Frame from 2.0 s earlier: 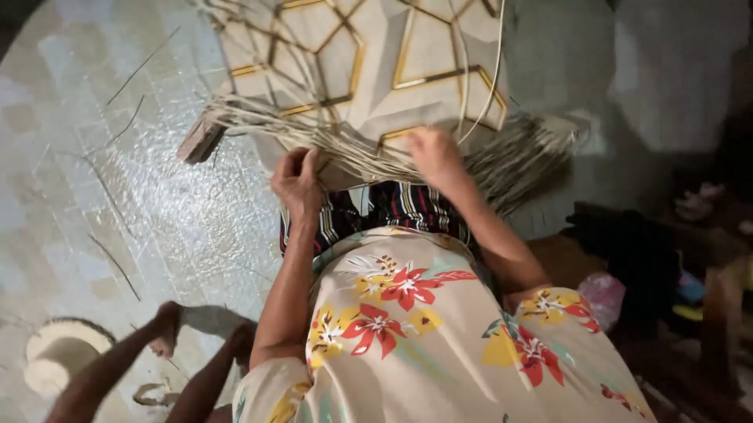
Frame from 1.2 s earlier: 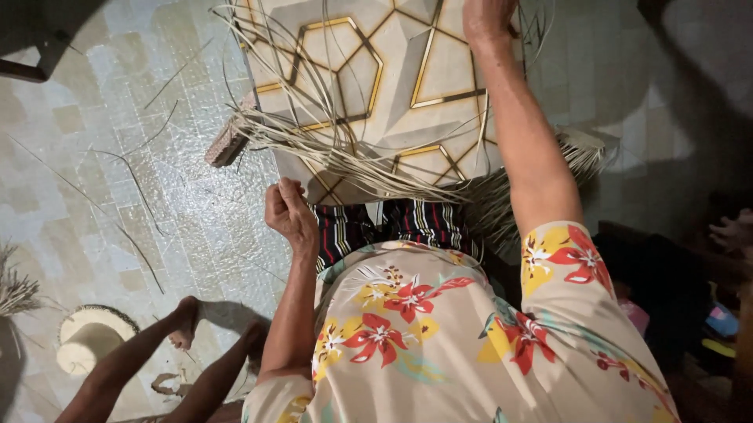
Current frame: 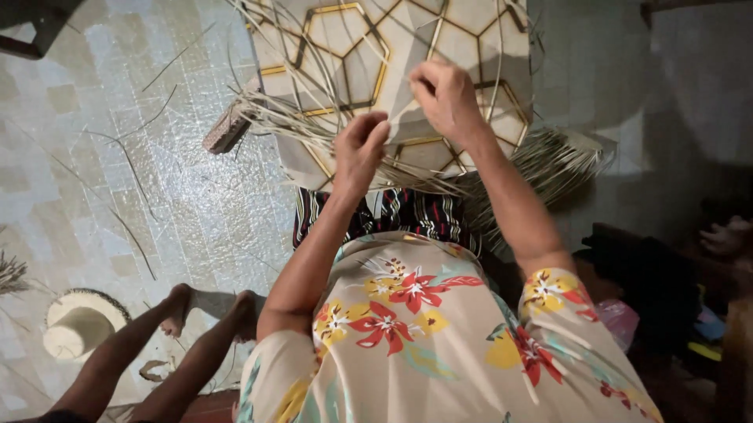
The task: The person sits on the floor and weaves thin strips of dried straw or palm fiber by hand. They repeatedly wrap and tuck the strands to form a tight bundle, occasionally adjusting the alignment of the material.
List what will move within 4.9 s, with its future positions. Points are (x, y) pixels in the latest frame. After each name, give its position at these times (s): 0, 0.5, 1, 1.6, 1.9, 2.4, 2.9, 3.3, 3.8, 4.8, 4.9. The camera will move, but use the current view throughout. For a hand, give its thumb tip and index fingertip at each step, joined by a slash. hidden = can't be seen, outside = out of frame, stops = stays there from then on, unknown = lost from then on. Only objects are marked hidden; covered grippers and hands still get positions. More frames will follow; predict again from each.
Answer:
single long straw strip: (400, 113) (446, 107) (459, 169) (429, 181) (455, 195) (471, 192) (381, 170) (372, 168) (373, 159) (405, 216) (404, 216)
left hand: (385, 126)/(388, 120) (402, 104)/(409, 99) (427, 177)/(433, 168) (428, 180)/(427, 181) (417, 154)/(420, 155) (294, 107)/(301, 104) (370, 176)/(371, 164) (327, 177)/(321, 187) (192, 172)/(188, 186) (389, 208)/(391, 204) (373, 203)/(375, 199)
right hand: (416, 81)/(414, 90) (496, 119)/(498, 130) (511, 164)/(496, 160) (433, 184)/(430, 189) (472, 229)/(480, 235) (674, 304)/(665, 294) (392, 182)/(388, 176) (404, 165)/(397, 167) (509, 154)/(505, 151) (423, 220)/(424, 227) (434, 223)/(436, 229)

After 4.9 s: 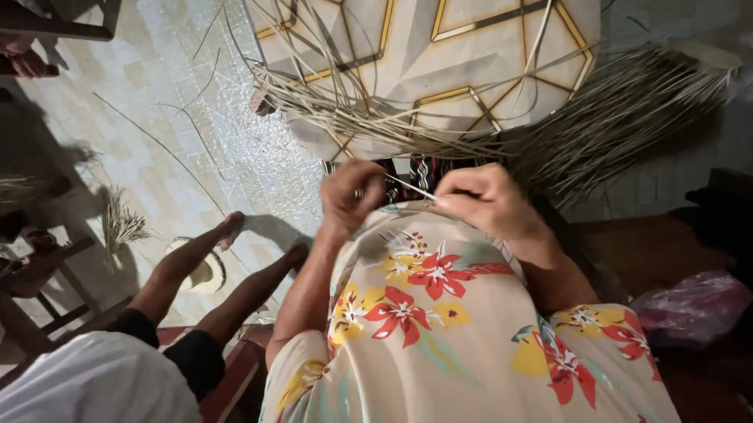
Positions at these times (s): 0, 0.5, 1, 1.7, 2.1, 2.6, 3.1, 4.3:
bundle of pale straw strips: (371, 126) (371, 126) (371, 126) (356, 123) (357, 123) (353, 129) (336, 126) (332, 121)
single long straw strip: (412, 188) (469, 186) (486, 190) (420, 171) (425, 170) (374, 184) stops
left hand: (381, 172)/(382, 169) (282, 151)/(289, 152) (229, 165)/(235, 161) (347, 122)/(319, 116) (341, 120)/(332, 126) (329, 127)/(320, 129) (316, 124)/(314, 133) (313, 110)/(310, 117)
right hand: (437, 201)/(438, 208) (629, 229)/(639, 238) (643, 214)/(659, 221) (444, 189)/(456, 196) (445, 192)/(458, 194) (379, 194)/(383, 183) (346, 116)/(345, 112) (343, 150)/(343, 149)

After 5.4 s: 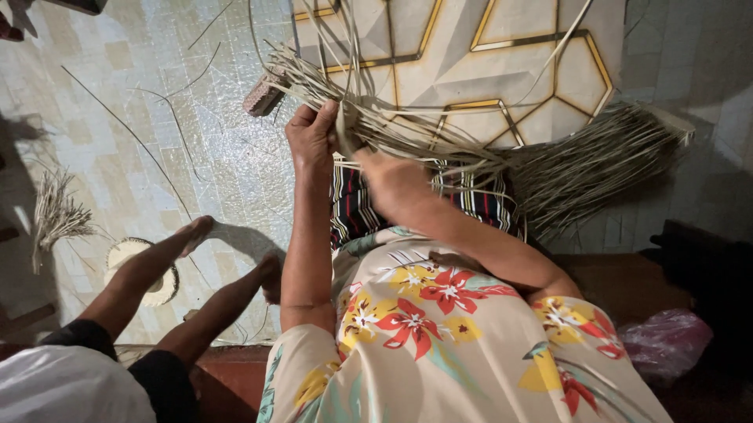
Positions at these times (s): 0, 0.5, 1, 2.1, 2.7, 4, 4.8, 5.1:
bundle of pale straw strips: (376, 123) (359, 123) stops
single long straw strip: (471, 190) (439, 178) (414, 169) (382, 193) (387, 214) (443, 202) (494, 102) (550, 132)
left hand: (334, 103)/(328, 114) (313, 116)/(319, 124) (318, 157)/(321, 168) (428, 263)/(437, 230) (264, 83)/(280, 87) (249, 87)/(189, 94) (368, 164)/(368, 163) (378, 164)/(378, 162)
right hand: (376, 180)/(359, 161) (402, 148)/(404, 156) (426, 196)/(434, 191) (424, 224)/(437, 232) (449, 300)/(452, 292) (478, 170)/(488, 154) (419, 147)/(421, 148) (387, 161)/(383, 160)

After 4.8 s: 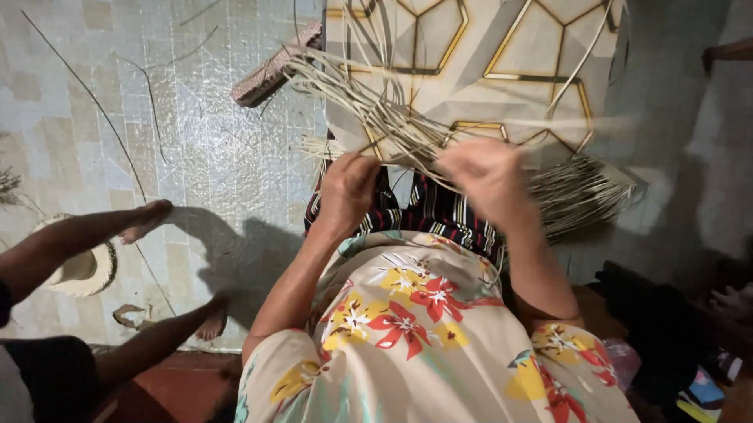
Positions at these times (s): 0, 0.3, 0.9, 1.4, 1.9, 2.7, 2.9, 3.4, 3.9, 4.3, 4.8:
bundle of pale straw strips: (388, 120) (388, 120) (388, 120) (388, 120) (388, 120) (388, 120) (388, 120) (380, 119) (368, 116) stops
single long straw strip: (506, 127) (551, 160) (571, 183) (574, 170) (567, 166) (376, 96) (381, 97) (390, 93) (420, 66) (426, 62) (426, 62)
left hand: (378, 167)/(378, 166) (389, 168)/(390, 165) (295, 139)/(297, 139) (370, 158)/(375, 149) (380, 169)/(378, 174) (355, 131)/(354, 130) (362, 126)/(359, 122) (370, 127)/(366, 121) (361, 121)/(362, 126) stops
right hand: (437, 155)/(439, 156) (399, 166)/(396, 163) (427, 180)/(425, 181) (408, 166)/(406, 166) (421, 138)/(420, 139) (410, 113)/(417, 108) (389, 136)/(395, 126) (388, 137)/(389, 129) (366, 111)/(363, 117) stops

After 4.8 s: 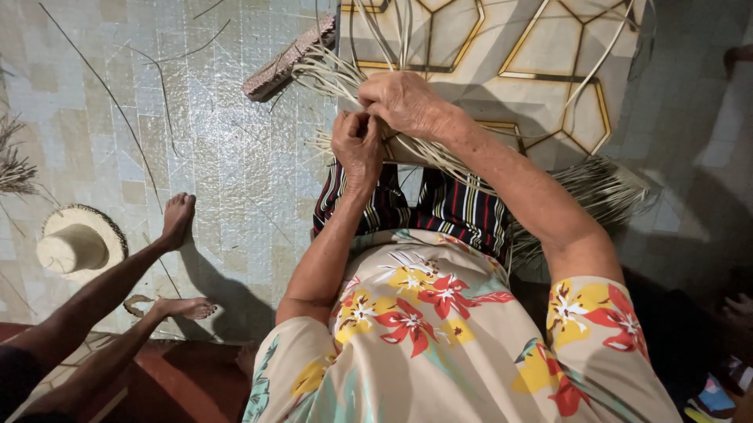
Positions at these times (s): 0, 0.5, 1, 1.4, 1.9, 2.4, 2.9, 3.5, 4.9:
single long straw strip: (441, 56) (457, 53) (485, 112) (459, 58) (464, 64) (460, 71) hidden hidden hidden
left hand: (372, 115)/(373, 124) (370, 109)/(369, 112) (372, 115)/(369, 127) (375, 111)/(373, 114) (377, 111)/(373, 112) (376, 110)/(373, 112) (371, 111)/(371, 109) (374, 109)/(372, 116) (377, 105)/(372, 103)
right hand: (373, 105)/(375, 111) (367, 100)/(374, 104) (382, 119)/(381, 120) (388, 104)/(384, 51) (391, 121)/(395, 120) (391, 125)/(395, 125) (378, 105)/(364, 105) (377, 95)/(381, 101) (393, 91)/(393, 89)

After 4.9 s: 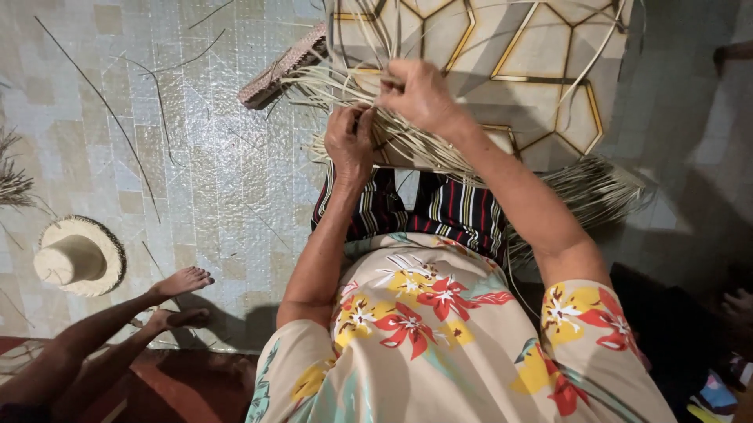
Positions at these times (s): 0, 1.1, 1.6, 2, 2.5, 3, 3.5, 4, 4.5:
left hand: (370, 111)/(365, 109) (362, 108)/(363, 120) (369, 117)/(375, 121) (371, 119)/(370, 128) (374, 116)/(371, 129) (377, 111)/(371, 127) (375, 114)/(374, 112) stops
right hand: (385, 97)/(386, 95) (367, 101)/(364, 105) (372, 102)/(371, 106) (370, 102)/(372, 106) (360, 109)/(366, 107) (369, 134)/(382, 126) (398, 114)/(401, 116) (391, 122)/(392, 124) (364, 119)/(362, 119)

